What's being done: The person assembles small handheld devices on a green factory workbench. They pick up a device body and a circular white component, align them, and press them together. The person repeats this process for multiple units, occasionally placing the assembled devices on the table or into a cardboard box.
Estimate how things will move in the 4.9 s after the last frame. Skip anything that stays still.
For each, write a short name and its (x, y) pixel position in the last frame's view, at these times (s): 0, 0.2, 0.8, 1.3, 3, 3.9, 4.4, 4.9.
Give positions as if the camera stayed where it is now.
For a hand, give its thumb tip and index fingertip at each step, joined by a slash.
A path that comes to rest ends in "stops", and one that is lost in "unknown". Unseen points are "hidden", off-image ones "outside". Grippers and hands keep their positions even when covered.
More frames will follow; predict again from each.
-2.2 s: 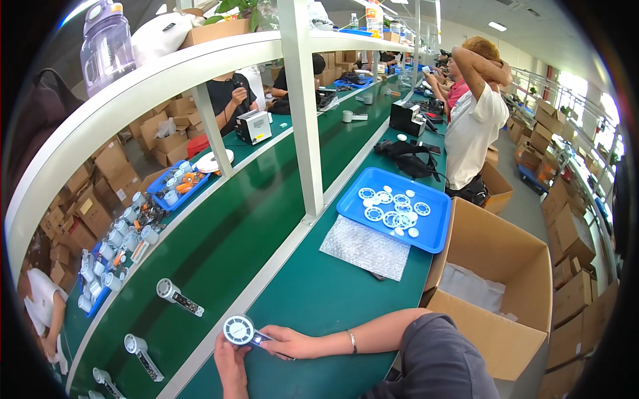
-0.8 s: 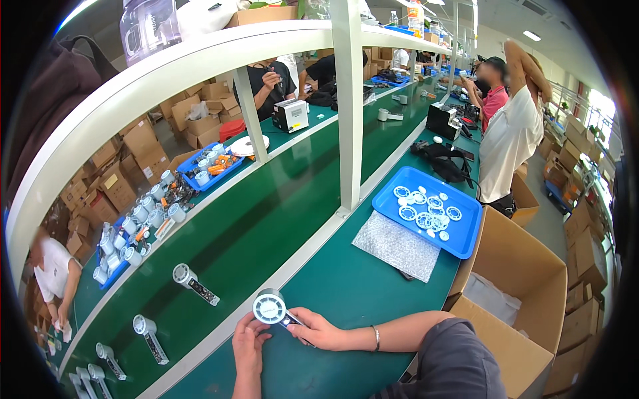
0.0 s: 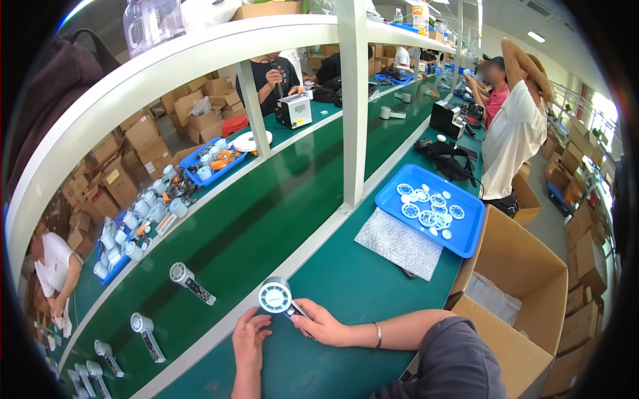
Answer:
right hand: (294, 318)/(288, 307) (294, 318)/(289, 308) (300, 315)/(294, 304) (300, 314)/(295, 305) (298, 319)/(292, 308) (289, 317)/(284, 305) (289, 320)/(284, 311) (289, 330)/(287, 308)

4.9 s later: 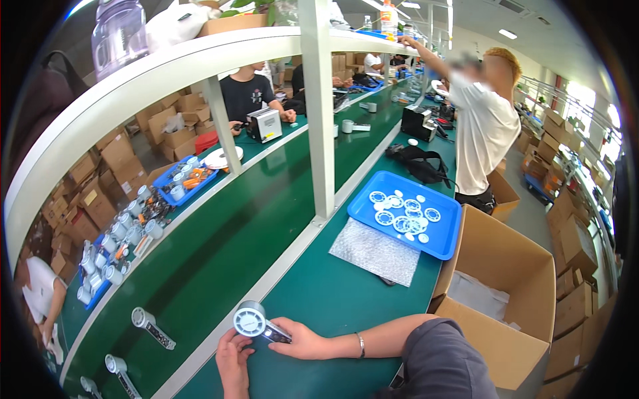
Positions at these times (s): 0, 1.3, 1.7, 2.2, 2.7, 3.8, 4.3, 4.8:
light blue handheld fan: (262, 326) (261, 318) (281, 291) (291, 298) (304, 307) (311, 349) (311, 311) (307, 293)
right hand: (271, 347)/(267, 325) (271, 336)/(266, 315) (289, 306)/(283, 296) (300, 316)/(290, 301) (308, 332)/(302, 310) (333, 361)/(325, 342) (320, 335)/(318, 320) (311, 314)/(309, 301)

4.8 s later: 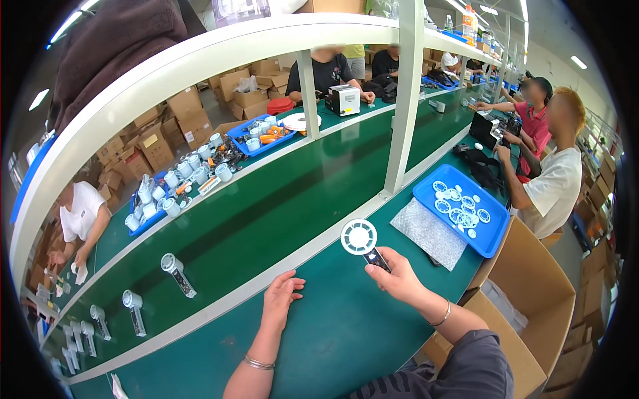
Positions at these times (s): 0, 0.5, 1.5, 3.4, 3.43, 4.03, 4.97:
light blue handheld fan: (367, 249) (360, 245) (320, 246) (299, 285) stops
right hand: (367, 269)/(367, 258) (366, 261)/(361, 246) (325, 260)/(321, 249) (310, 298)/(307, 276) (310, 299)/(306, 277) (309, 301)/(304, 277) (311, 307)/(304, 279)

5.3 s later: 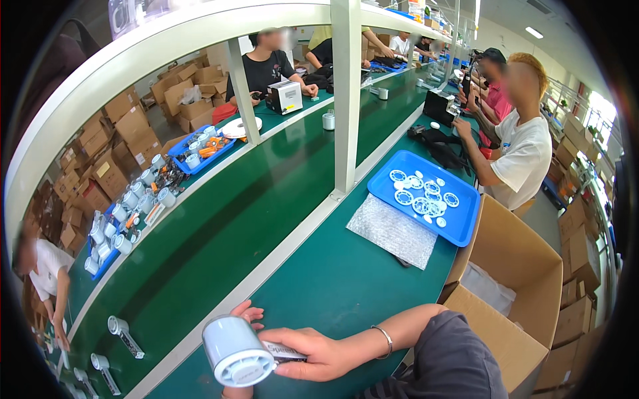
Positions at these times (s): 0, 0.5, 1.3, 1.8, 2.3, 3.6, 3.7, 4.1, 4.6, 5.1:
light blue handheld fan: (252, 352) (249, 379) (250, 381) (250, 382) (254, 381) (256, 370) (266, 362) (324, 335) (321, 325) (527, 366)
left hand: (244, 316)/(249, 303) (245, 314)/(248, 303) (245, 315)/(249, 304) (246, 316)/(249, 304) (249, 316)/(252, 303) (243, 312)/(246, 301) (246, 311)/(249, 300) (249, 312)/(252, 300) (253, 311)/(256, 300) (259, 308)/(263, 297)
right hand: (280, 371)/(255, 341) outside/(260, 373) outside/(259, 380) outside/(257, 375) outside/(259, 372) (287, 383)/(264, 359) (295, 376)/(276, 352) (337, 357)/(326, 330) (334, 342)/(332, 326) (478, 390)/(511, 332)

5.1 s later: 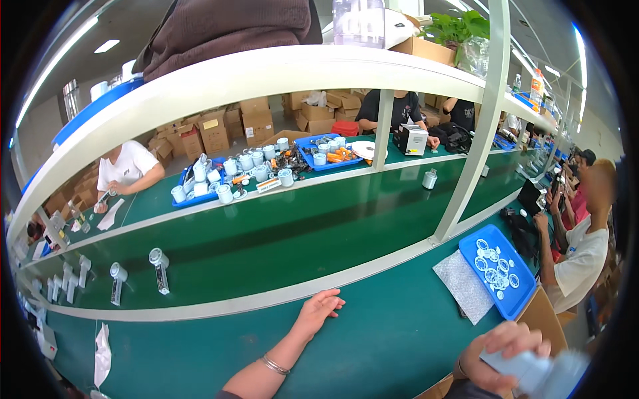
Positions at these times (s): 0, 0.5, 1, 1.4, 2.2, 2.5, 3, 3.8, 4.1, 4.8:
light blue handheld fan: (539, 373) (380, 337) (515, 373) (381, 338) (513, 317) (548, 368) (543, 324) (387, 301) (387, 318) (532, 378)
right hand: (503, 386)/(535, 344) (387, 354)/(392, 342) (464, 334)/(472, 317) (392, 354)/(398, 343) (516, 393)/(548, 364) (519, 364)/(535, 348) (508, 325)/(527, 310) (394, 328)/(401, 311) (394, 348)/(402, 328) (468, 355)/(493, 326)

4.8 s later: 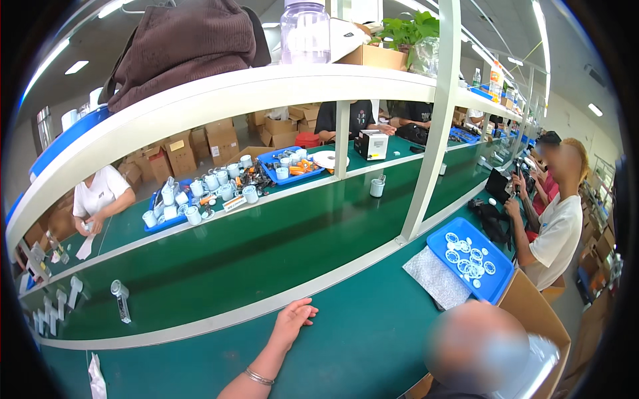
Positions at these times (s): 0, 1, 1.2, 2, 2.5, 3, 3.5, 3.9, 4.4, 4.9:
light blue handheld fan: (519, 364) (387, 299) (509, 350) (268, 328) (307, 265) (307, 241) (306, 234) (294, 236) (299, 241) (299, 241)
left hand: (309, 310)/(312, 302) (308, 309)/(312, 302) (312, 310)/(316, 303) (296, 309)/(297, 301) (302, 308)/(305, 301) (308, 310)/(311, 303) (312, 312)/(315, 304) (312, 312)/(314, 304) (312, 319)/(309, 304) (323, 329)/(317, 314)
right hand: (446, 349)/(467, 318) (379, 333)/(388, 315) (443, 334)/(463, 300) (279, 354)/(284, 328) (310, 282)/(305, 279) (309, 252)/(309, 259) (302, 252)/(307, 254) (297, 252)/(306, 244) (280, 301)/(279, 284) (290, 320)/(287, 311)

